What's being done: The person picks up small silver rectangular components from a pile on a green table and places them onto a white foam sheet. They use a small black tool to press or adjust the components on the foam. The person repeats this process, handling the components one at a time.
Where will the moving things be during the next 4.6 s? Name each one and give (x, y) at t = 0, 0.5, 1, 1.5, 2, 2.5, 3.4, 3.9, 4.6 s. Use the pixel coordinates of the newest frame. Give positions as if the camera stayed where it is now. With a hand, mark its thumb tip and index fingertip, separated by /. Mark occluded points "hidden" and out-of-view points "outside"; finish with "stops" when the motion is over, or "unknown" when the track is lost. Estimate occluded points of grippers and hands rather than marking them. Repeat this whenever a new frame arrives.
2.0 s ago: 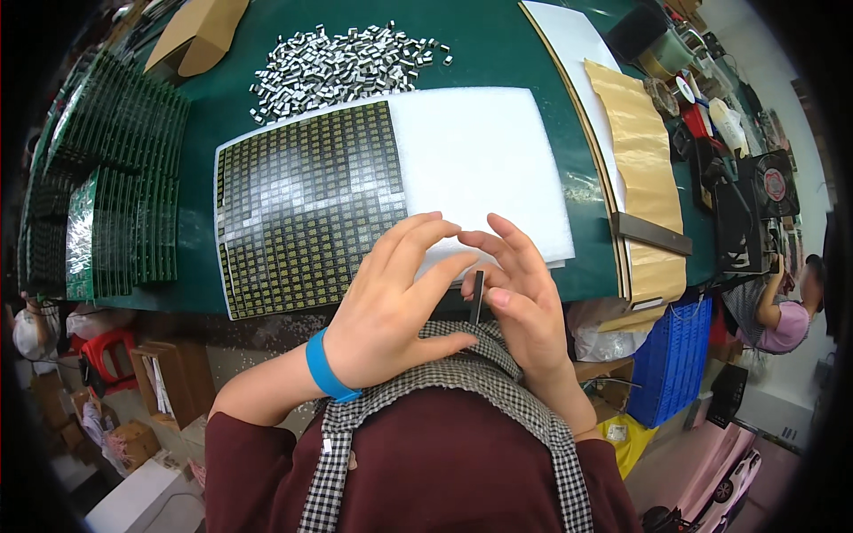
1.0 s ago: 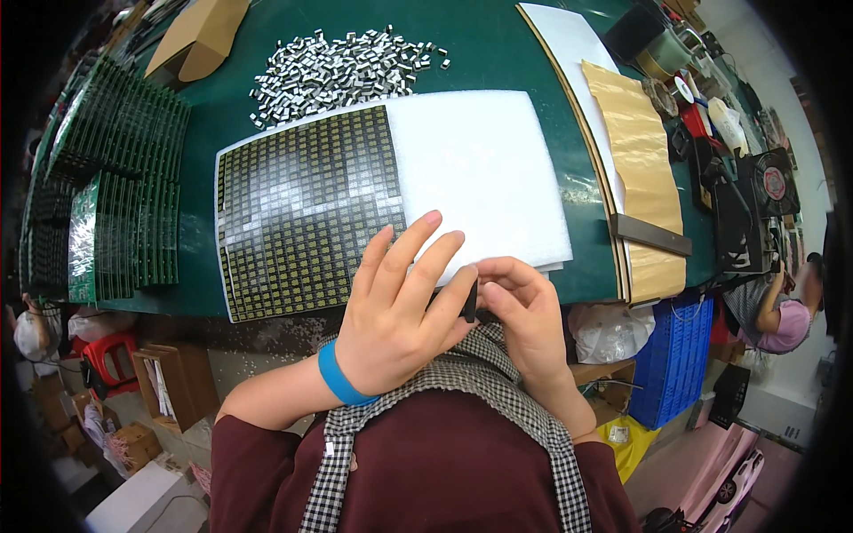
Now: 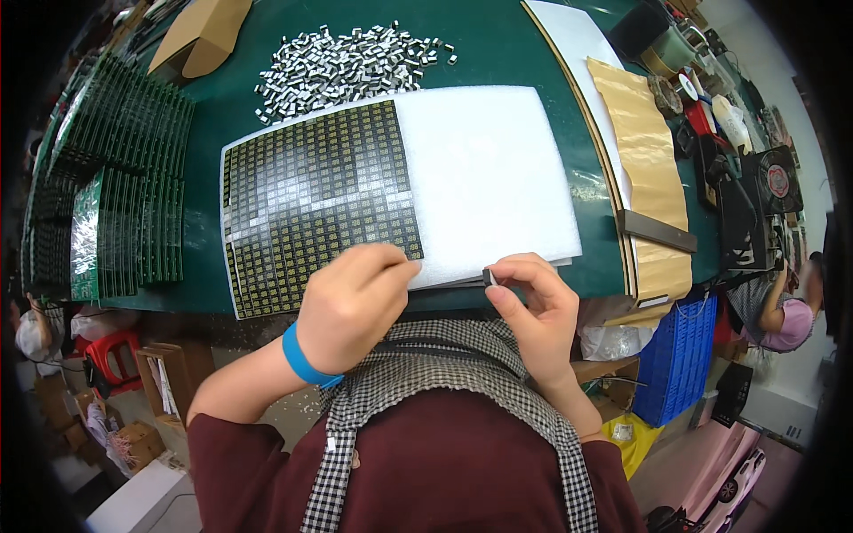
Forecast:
black foam strip tool: (489, 278) (475, 294) (462, 294) (483, 295) (502, 284) (477, 303) (465, 321) (478, 310) (478, 298)
small silver-black component: (432, 277) (461, 290) (454, 288) hidden hidden hidden hidden hidden hidden
small silver-black component: hidden hidden hidden (395, 267) (428, 284) (462, 300) (448, 310) hidden hidden
left hand: (393, 282)/(411, 261) (446, 293)/(458, 274) (449, 299)/(459, 272) (366, 214)/(373, 159) (394, 289)/(409, 261) (449, 300)/(456, 285) (428, 312)/(450, 298) (345, 141)/(362, 85) (405, 281)/(411, 255)
right hand: (486, 289)/(490, 271) (474, 299)/(481, 282) (476, 300)/(476, 286) (479, 297)/(486, 283) (503, 283)/(496, 263) (472, 309)/(481, 293) (457, 323)/(464, 303) (464, 314)/(468, 291) (484, 292)/(474, 274)

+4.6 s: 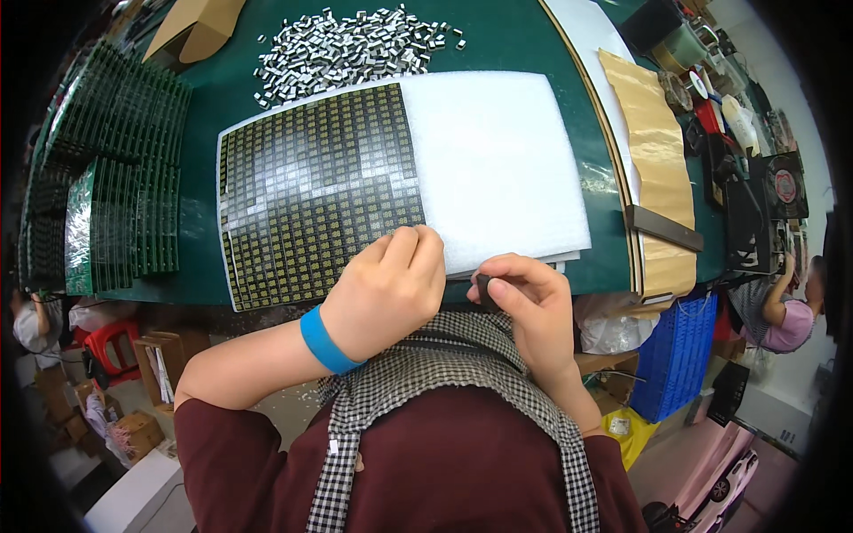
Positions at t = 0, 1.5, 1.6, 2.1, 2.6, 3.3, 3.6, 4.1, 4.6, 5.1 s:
black foam strip tool: (485, 292) (491, 293) (491, 293) (524, 307) (490, 274) (486, 290) (480, 292) (484, 291) (483, 276) (478, 289)
small silver-black component: hidden (474, 289) (472, 291) (451, 263) hidden hidden hidden hidden hidden hidden
left hand: (409, 273)/(416, 246) (463, 290)/(470, 273) (462, 291)/(470, 272) (437, 272)/(448, 258) (408, 268)/(415, 241) (462, 289)/(469, 267) (462, 291)/(470, 260) (386, 196)/(399, 151) (401, 269)/(415, 242) (451, 283)/(460, 270)
right hand: (492, 286)/(481, 267) (486, 294)/(500, 270) (486, 297)/(497, 273) (492, 292)/(494, 273) (494, 282)/(490, 262) (483, 296)/(502, 257) (479, 293)/(481, 257) (484, 296)/(484, 272) (483, 290)/(487, 259) (476, 297)/(492, 258)

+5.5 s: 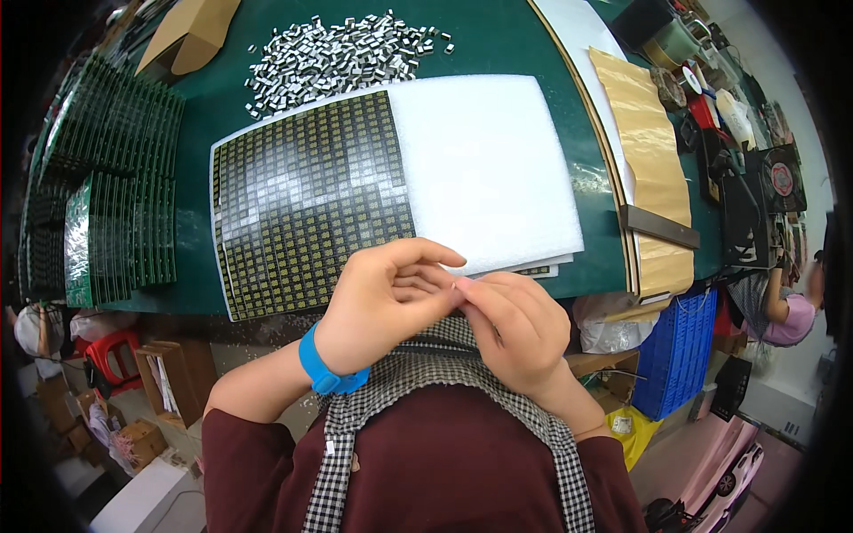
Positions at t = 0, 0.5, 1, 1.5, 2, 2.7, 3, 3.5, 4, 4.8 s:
black foam strip tool: (469, 292) (468, 287) (470, 279) (454, 298) (463, 301) (472, 311) (464, 288) (462, 287) (463, 289) (478, 302)
small silver-black component: (454, 282) (420, 187) (385, 99) stops
small silver-black component: hidden hidden hidden (438, 295) (454, 295) (444, 307) (392, 182) (414, 220) (398, 202) (455, 296)
left hand: (451, 295)/(457, 268) (402, 194)/(416, 135) (382, 313)/(396, 282) (426, 293)/(427, 258) (445, 287)/(447, 266) (435, 312)/(444, 294) (380, 189)/(391, 169) (409, 237)/(414, 209) (403, 230)/(406, 204) (444, 293)/(450, 279)
right hand: (468, 299)/(467, 278) (474, 297)/(475, 279) (471, 291)/(475, 268) (457, 307)/(465, 267) (462, 307)/(484, 262) (462, 315)/(473, 278) (466, 302)/(470, 288) stops

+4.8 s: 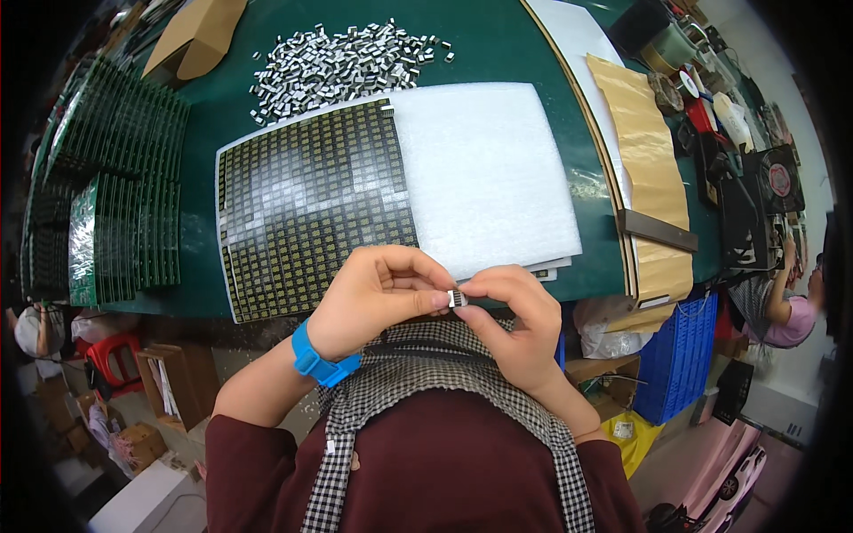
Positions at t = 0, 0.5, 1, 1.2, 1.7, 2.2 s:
black foam strip tool: (477, 304) (483, 315) (487, 315) (486, 315) (491, 316) (511, 273)
small silver-black component: (454, 298) (455, 310) (455, 310) (454, 310) (457, 310) (451, 264)
left hand: (444, 295)/(450, 282) (442, 304)/(450, 295) (441, 305)/(449, 294) (442, 308)/(449, 297) (445, 308)/(450, 296) (440, 273)/(456, 248)
right hand: (462, 307)/(468, 288) (459, 317)/(465, 299) (460, 318)/(469, 302) (459, 318)/(468, 301) (462, 318)/(471, 301) (493, 282)/(499, 265)

